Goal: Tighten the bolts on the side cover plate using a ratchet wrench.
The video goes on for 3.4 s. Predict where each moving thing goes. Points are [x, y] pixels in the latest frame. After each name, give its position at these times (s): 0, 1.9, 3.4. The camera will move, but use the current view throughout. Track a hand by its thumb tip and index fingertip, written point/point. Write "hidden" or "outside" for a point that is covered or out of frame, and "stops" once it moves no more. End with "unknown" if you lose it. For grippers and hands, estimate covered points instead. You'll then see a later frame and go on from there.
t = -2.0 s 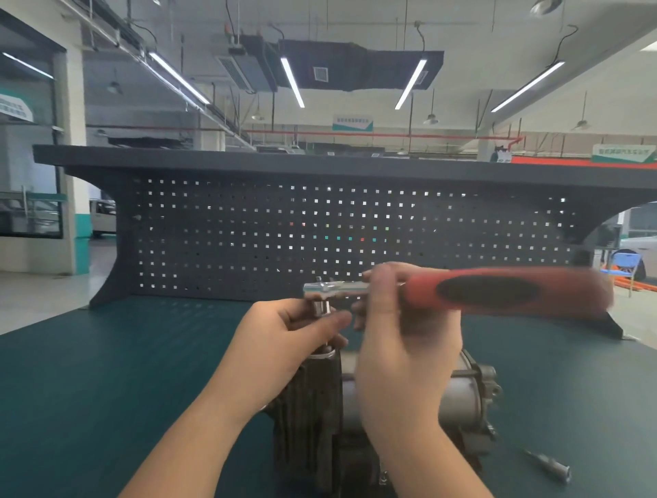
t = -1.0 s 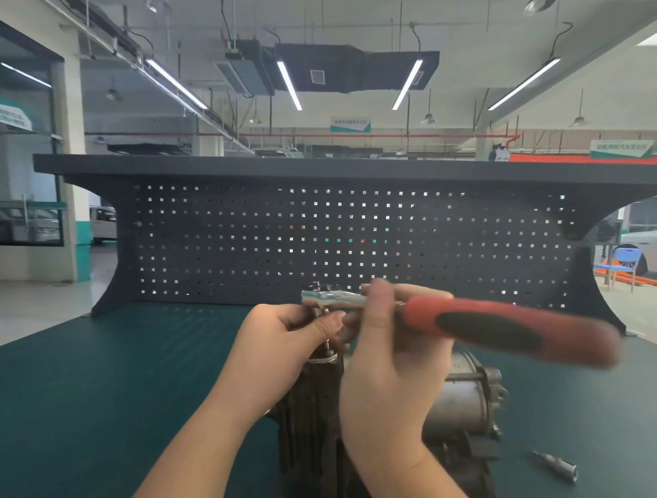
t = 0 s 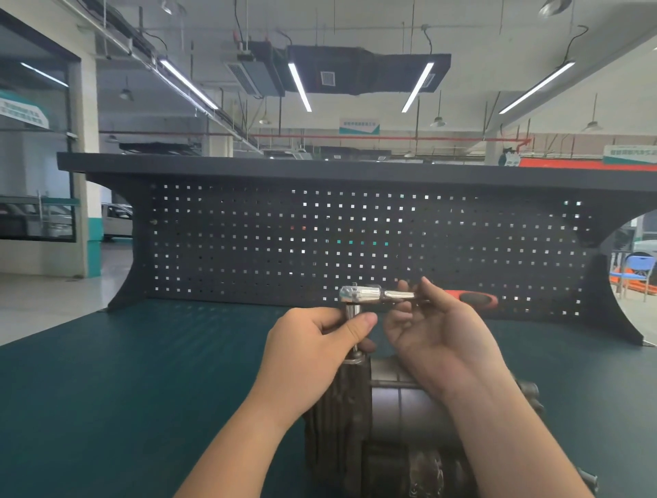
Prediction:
red-handled ratchet wrench: [431, 298] hidden [471, 292]
left hand: [370, 312]/[373, 334] [377, 315]/[376, 346] [376, 330]/[382, 330]

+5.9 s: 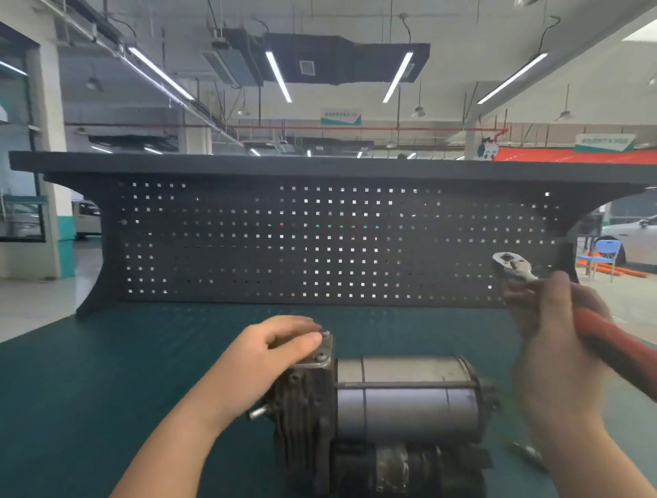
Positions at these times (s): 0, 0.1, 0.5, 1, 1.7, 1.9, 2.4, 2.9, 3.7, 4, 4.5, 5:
red-handled ratchet wrench: hidden [583, 346] [517, 374] [508, 377] [499, 368] [503, 364] [466, 361] [449, 378] [470, 359] [506, 369] [532, 393] [531, 379]
metal air compressor assembly: [370, 421] [373, 425] [386, 422] [376, 427] [376, 411] [378, 423] [377, 461] [368, 484] [382, 486] [375, 481] [360, 476] [362, 484]
left hand: [318, 337]/[328, 329] [318, 340]/[325, 334] [497, 426]/[449, 314] [454, 461]/[448, 363] [441, 416]/[427, 352] [451, 452]/[437, 362] outside/[431, 406] outside/[377, 437] outside/[413, 433] [434, 407]/[434, 401] [424, 401]/[418, 405] [400, 424]/[383, 412]

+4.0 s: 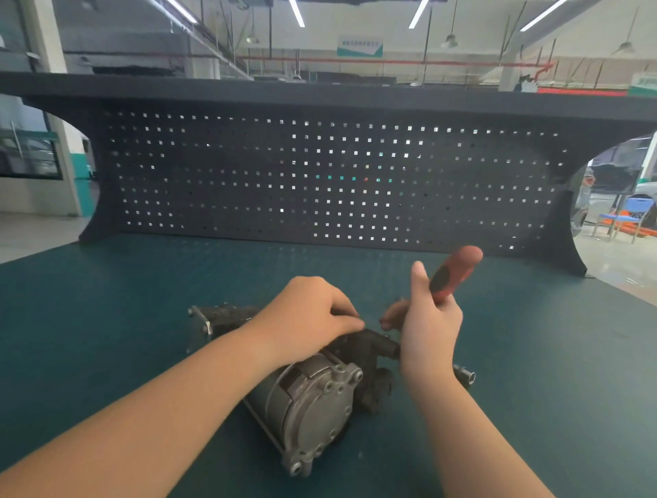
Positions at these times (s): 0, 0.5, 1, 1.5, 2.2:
red-handled ratchet wrench: [433, 293] [446, 312] [454, 303] [489, 292] [446, 312]
metal air compressor assembly: [298, 375] [289, 372] [287, 376] [271, 372] [282, 319]
left hand: [359, 321]/[363, 317] [353, 316]/[350, 320] [320, 330]/[319, 325] [275, 329]/[274, 341] [297, 283]/[279, 309]
right hand: [415, 266]/[403, 291] [435, 284]/[401, 328] [445, 275]/[418, 300] [471, 270]/[455, 294] [444, 314]/[430, 317]

